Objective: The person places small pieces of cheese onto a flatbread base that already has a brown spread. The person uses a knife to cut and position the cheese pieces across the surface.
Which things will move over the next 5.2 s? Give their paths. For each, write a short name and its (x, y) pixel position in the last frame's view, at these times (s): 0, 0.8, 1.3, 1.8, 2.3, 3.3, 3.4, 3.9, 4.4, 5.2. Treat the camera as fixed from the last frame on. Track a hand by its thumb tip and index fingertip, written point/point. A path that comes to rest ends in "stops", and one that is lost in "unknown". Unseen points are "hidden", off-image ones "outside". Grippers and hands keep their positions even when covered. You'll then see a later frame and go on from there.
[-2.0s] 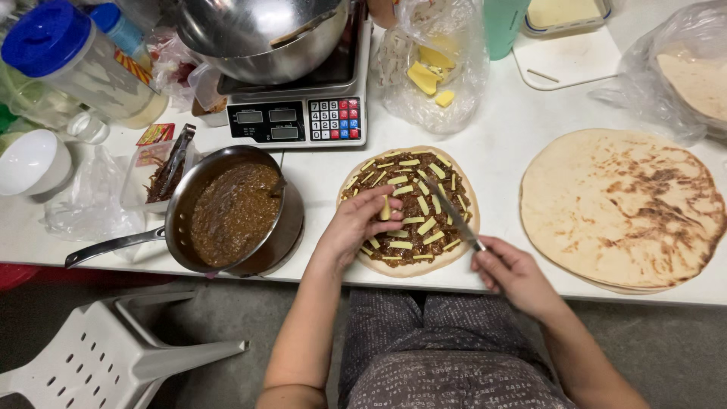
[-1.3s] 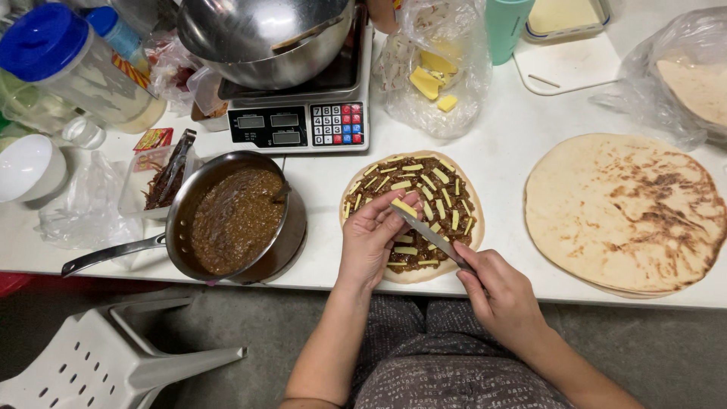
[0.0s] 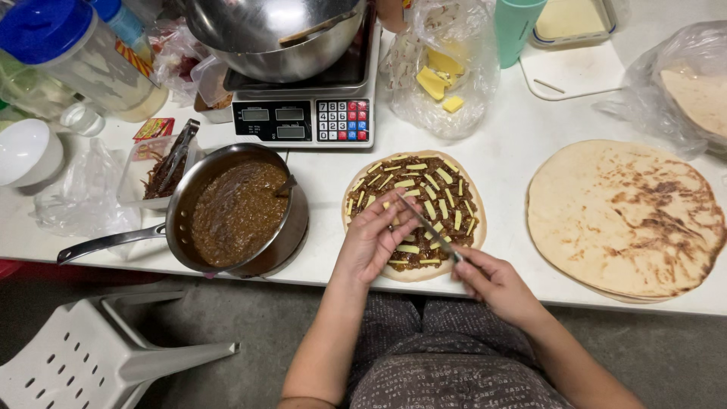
kitchen knife with gray handle: (441, 240) (462, 248) (483, 233) (483, 233) (455, 234) (443, 240) (443, 240) (447, 233) (441, 257) (486, 234)
narrow yellow cheese piece: (387, 206) (396, 211) (397, 208) (398, 205) (400, 201) (406, 204) (405, 204) (403, 203) hidden hidden
right hand: (459, 267)/(445, 248) (480, 264)/(460, 262) (495, 249)/(476, 239) (494, 248)/(475, 237) (469, 263)/(460, 242) (458, 268)/(455, 239) (457, 267)/(455, 238) (460, 258)/(457, 229) (461, 272)/(443, 271) (498, 247)/(479, 243)

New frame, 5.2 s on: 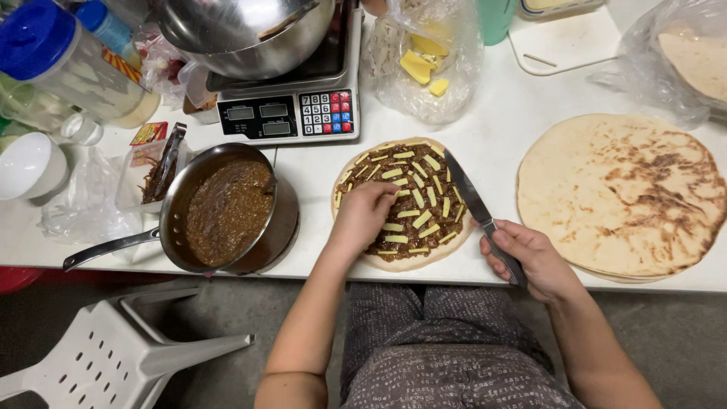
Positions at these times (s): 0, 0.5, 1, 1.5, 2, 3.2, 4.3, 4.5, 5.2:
kitchen knife with gray handle: (484, 218) (484, 218) (491, 217) (447, 243) (422, 241) (429, 232) (437, 258) (466, 226) (480, 210)
left hand: (392, 196)/(395, 188) (389, 211)/(401, 201) (363, 197)/(371, 191) (380, 204)/(377, 179) (383, 214)/(376, 189) (388, 214)/(384, 191) (380, 226)/(386, 221) (363, 205)/(369, 197) (357, 164)/(361, 156)
right hand: (496, 231)/(477, 228) (495, 234)/(476, 225) (501, 231)/(481, 222) (459, 264)/(447, 237) (450, 270)/(436, 243) (452, 257)/(439, 231) (462, 268)/(439, 262) (479, 238)/(460, 237) (494, 224)/(474, 214)

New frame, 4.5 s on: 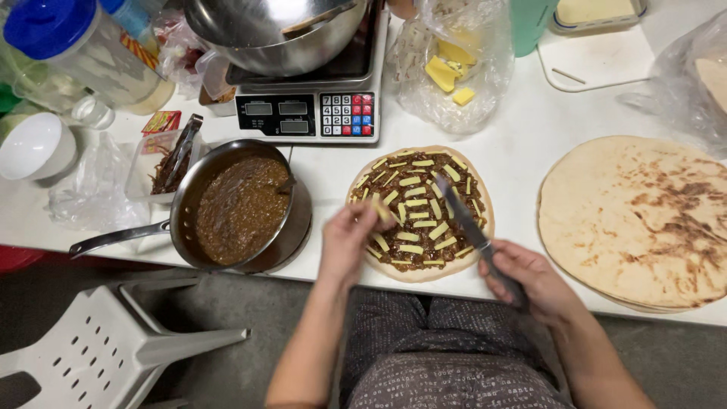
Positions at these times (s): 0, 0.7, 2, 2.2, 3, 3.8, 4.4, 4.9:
kitchen knife with gray handle: (478, 239) (494, 223) (451, 244) (442, 244) (445, 240) (440, 270) (479, 233) (481, 234)
narrow yellow cheese piece: (381, 210) hidden (402, 202) (403, 205) (405, 207) hidden hidden hidden
left hand: (374, 210)/(381, 202) (371, 168)/(375, 160) (399, 203)/(398, 176) (400, 207)/(396, 178) (401, 210)/(402, 185) (390, 231)/(393, 225) (356, 186)/(358, 180) (357, 186)/(364, 180)
right hand: (491, 252)/(471, 249) (508, 239)/(487, 226) (462, 270)/(456, 240) (457, 274)/(452, 243) (462, 265)/(452, 236) (463, 283)/(440, 276) (493, 253)/(474, 244) (495, 251)/(475, 241)

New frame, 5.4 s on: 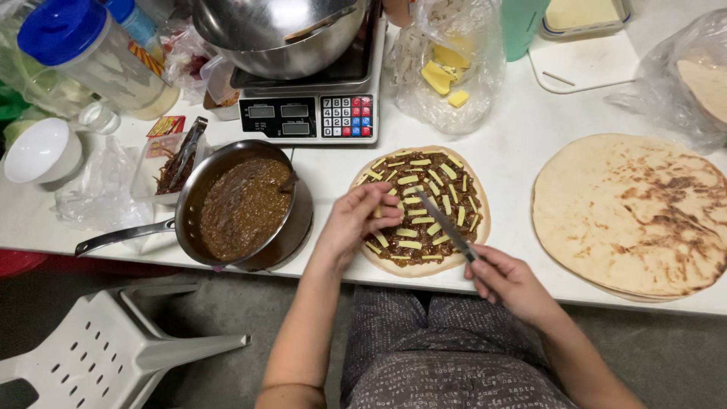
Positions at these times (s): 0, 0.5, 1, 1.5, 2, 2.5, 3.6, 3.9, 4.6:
kitchen knife with gray handle: (460, 242) (441, 243) (441, 245) (447, 233) (437, 274) (475, 233) (452, 256) (438, 250) (440, 258)
narrow yellow cheese piece: (378, 211) (401, 205) (403, 209) (400, 208) hidden hidden (396, 213) (398, 214) (399, 220)
left hand: (378, 191)/(392, 186) (400, 209)/(400, 183) (399, 213)/(401, 188) (398, 210)/(400, 188) (387, 239)/(389, 233) (357, 202)/(357, 197) (397, 209)/(401, 183) (401, 217)/(396, 182) (397, 221)/(397, 188)
right hand: (472, 264)/(458, 243) (455, 273)/(450, 242) (455, 275)/(449, 244) (463, 262)/(456, 234) (458, 287)/(436, 283) (492, 253)/(474, 251) (460, 275)/(452, 248) (452, 281)/(445, 250) (453, 284)/(443, 252)

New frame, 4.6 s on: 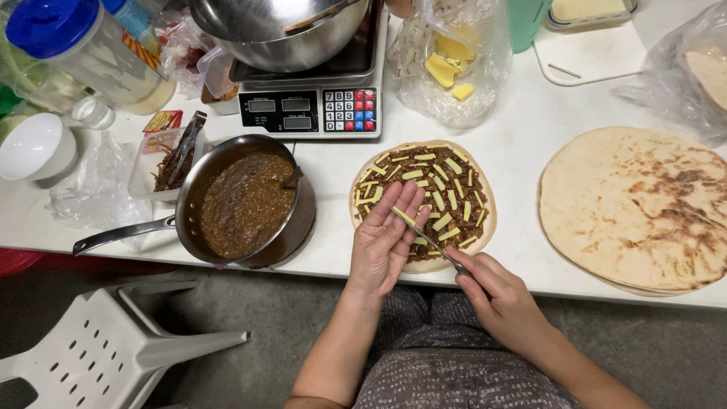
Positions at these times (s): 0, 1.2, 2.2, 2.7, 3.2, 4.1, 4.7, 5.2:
kitchen knife with gray handle: (444, 253) (464, 228) (451, 248) (472, 237) (505, 209) (512, 208) (472, 222) (459, 242)
narrow yellow cheese piece: (403, 216) hidden (383, 219) (381, 223) hidden hidden hidden hidden
small yellow cheese block: (462, 91) (462, 91) (462, 91) (462, 91) (462, 91) (435, 144) (418, 180) (410, 202)
left hand: (401, 217)/(401, 184) (369, 213)/(373, 190) (382, 225)/(384, 213) (384, 219)/(384, 209) (430, 138)/(437, 128) (467, 79)/(473, 70) (418, 180)/(420, 161) (412, 206)/(414, 186)
right hand: (457, 280)/(447, 248) (478, 255)/(472, 230) (466, 267)/(452, 275) (489, 255)/(470, 247) (513, 228)/(496, 225) (515, 228)/(499, 208) (483, 252)/(477, 223) (478, 272)/(471, 241)

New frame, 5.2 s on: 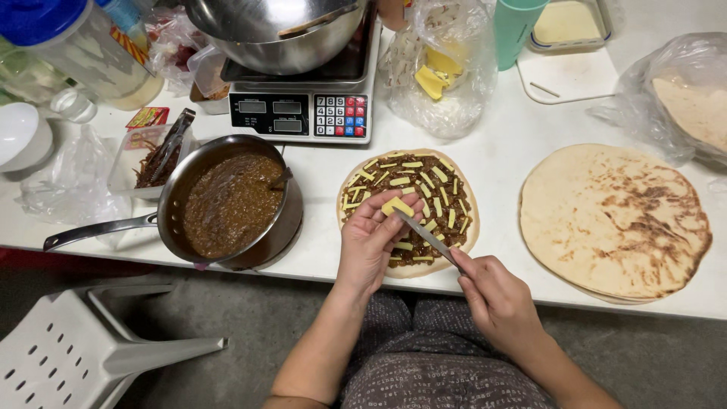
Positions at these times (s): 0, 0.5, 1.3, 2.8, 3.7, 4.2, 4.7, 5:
kitchen knife with gray handle: (443, 249) (444, 249) (445, 247) (439, 265) (471, 239) stops
small yellow cheese block: (396, 208) (397, 211) (392, 217) (375, 234) hidden hidden hidden hidden
left hand: (398, 213)/(401, 193) (400, 217)/(401, 197) (403, 224)/(402, 202) (368, 226)/(376, 221) (375, 243)/(379, 238) (381, 241)/(377, 242) (388, 230)/(376, 232) (385, 216)/(396, 224)
right hand: (461, 278)/(454, 248) (462, 279)/(455, 249) (463, 273)/(454, 243) (464, 278)/(441, 269) (486, 256)/(468, 248) stops

